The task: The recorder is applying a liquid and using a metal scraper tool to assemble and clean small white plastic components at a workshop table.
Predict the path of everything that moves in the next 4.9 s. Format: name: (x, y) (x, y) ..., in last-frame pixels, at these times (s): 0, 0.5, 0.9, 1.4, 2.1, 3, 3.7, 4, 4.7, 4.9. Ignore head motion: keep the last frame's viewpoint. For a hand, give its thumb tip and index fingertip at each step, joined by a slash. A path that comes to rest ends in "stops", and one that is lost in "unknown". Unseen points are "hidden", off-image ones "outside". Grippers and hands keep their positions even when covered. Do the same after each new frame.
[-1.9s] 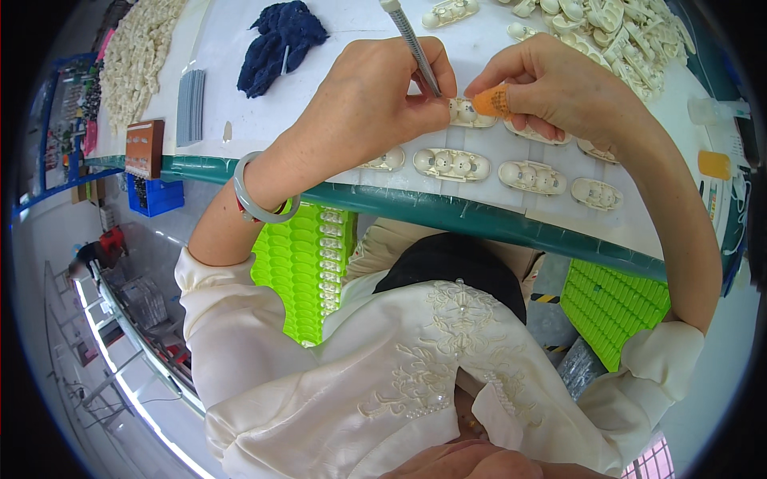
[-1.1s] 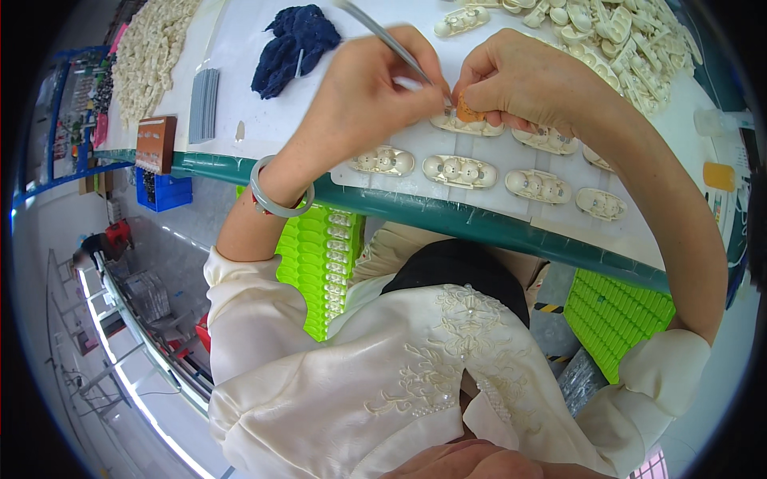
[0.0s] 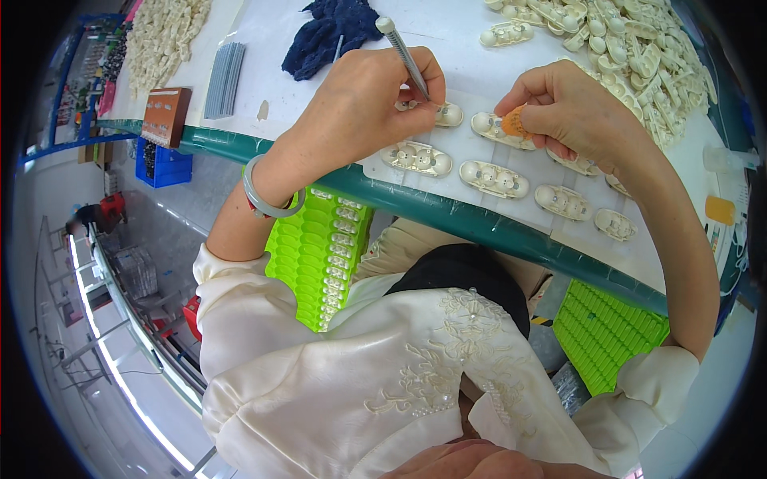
thin gray metal strip tool: (406, 59) (409, 61) (355, 49) (377, 54) (269, 50) (288, 115) (612, 170) (616, 165) (608, 138) (600, 162)
left hand: (423, 108)/(425, 97) (421, 108)/(427, 100) (393, 80)/(388, 64) (410, 98)/(406, 92) (332, 62)/(322, 52) (345, 127)/(331, 98) (618, 223)/(621, 206) (615, 217)/(621, 203) (616, 199)/(628, 173) (604, 215)/(611, 193)
right hand: (517, 126)/(510, 124) (460, 112)/(451, 111) (449, 107)/(455, 109) (458, 105)/(459, 104) (425, 89)/(427, 97) (470, 59)/(485, 76) (614, 243)/(617, 213) (618, 239)/(614, 212) (624, 221)/(617, 225) (626, 222)/(619, 223)

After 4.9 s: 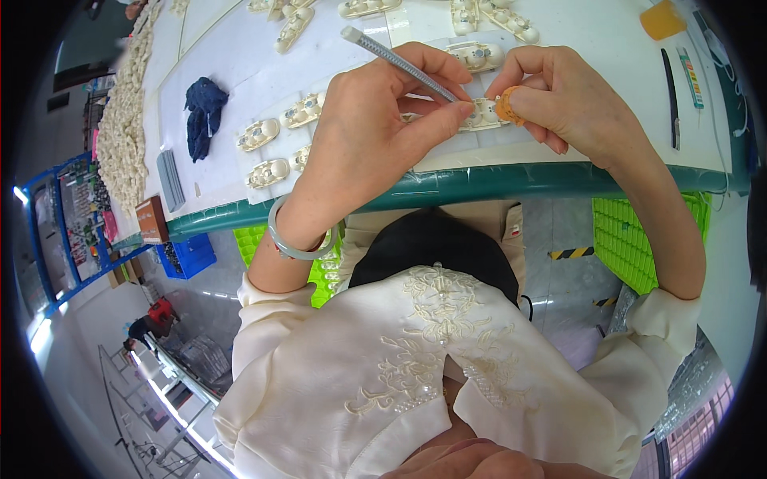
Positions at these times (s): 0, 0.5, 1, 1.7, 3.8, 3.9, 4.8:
thin gray metal strip tool: (405, 67) (406, 86) (382, 67) (345, 95) (321, 76) (324, 72) (328, 117)
left hand: (456, 113)/(452, 85) (451, 116)/(449, 108) (434, 108)/(429, 95) (394, 130)/(387, 115) (371, 118)/(359, 102) (372, 116)/(358, 100) (375, 135)/(367, 122)
right hand: (503, 101)/(508, 109) (504, 101)/(495, 103) (488, 108)/(487, 110) (495, 106)/(500, 105) (420, 119)/(432, 120) (420, 119)/(432, 120) (395, 121)/(403, 122)

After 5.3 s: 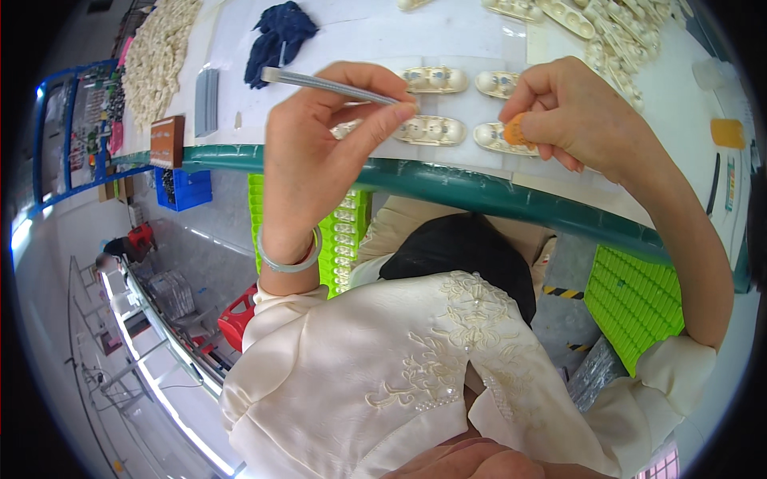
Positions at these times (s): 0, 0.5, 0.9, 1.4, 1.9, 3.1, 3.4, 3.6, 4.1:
thin gray metal strip tool: (336, 87) (388, 81) (383, 96) (365, 93) (364, 81) (330, 88) (369, 103) (376, 108) (363, 119)
left hand: (402, 108)/(392, 87) (430, 124)/(423, 106) (423, 124)/(421, 117) (427, 118)/(420, 106) (427, 121)/(421, 104) (389, 115)/(386, 91) (403, 131)/(398, 121) (412, 132)/(403, 123) (405, 130)/(395, 120)
right hand: (519, 134)/(520, 133) (520, 130)/(523, 127) (520, 135)/(520, 127) (524, 136)/(529, 129) (553, 138)/(528, 124) (450, 125)/(467, 129) (454, 127)/(468, 130) (462, 122)/(463, 121) (432, 121)/(431, 121)

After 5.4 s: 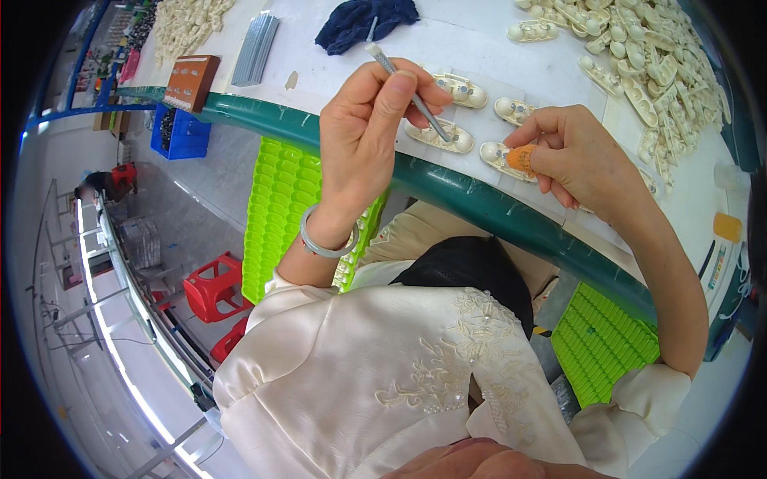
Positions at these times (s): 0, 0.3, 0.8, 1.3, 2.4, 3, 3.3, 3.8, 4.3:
thin gray metal strip tool: (411, 95) (418, 98) (418, 103) (416, 99) (418, 98) (419, 113) (415, 96) (392, 74) (399, 79)
left hand: (406, 75)/(428, 86) (420, 88)/(435, 93) (423, 95)/(435, 95) (406, 80)/(426, 87) (425, 98)/(430, 89) (444, 137)/(444, 125) (448, 136)/(445, 119) (430, 112)/(428, 96) (430, 123)/(428, 100)
right hand: (520, 158)/(521, 159) (522, 156)/(522, 159) (522, 157)/(523, 158) (520, 163)/(520, 156) (479, 153)/(482, 141) (472, 141)/(482, 150) (468, 136)/(484, 145) (464, 135)/(476, 142) (460, 129)/(481, 135)

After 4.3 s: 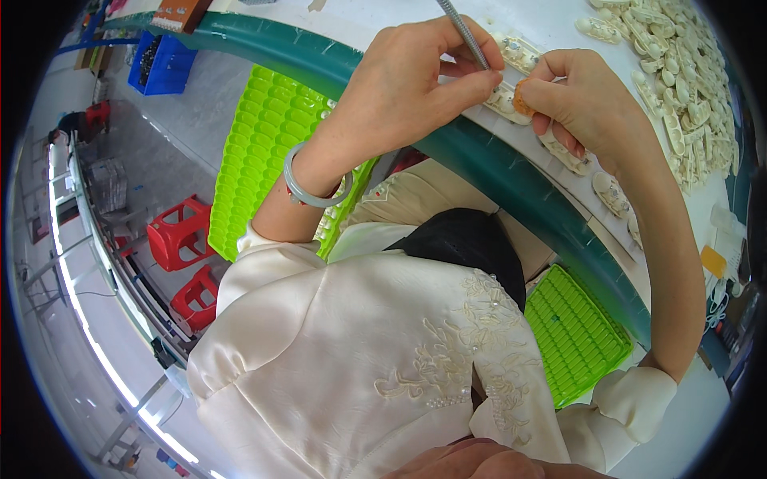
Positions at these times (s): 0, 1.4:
thin gray metal strip tool: (463, 29) (497, 31)
left hand: (486, 84)/(488, 60) (506, 80)/(498, 61)
right hand: (519, 101)/(535, 113) (540, 81)/(550, 87)

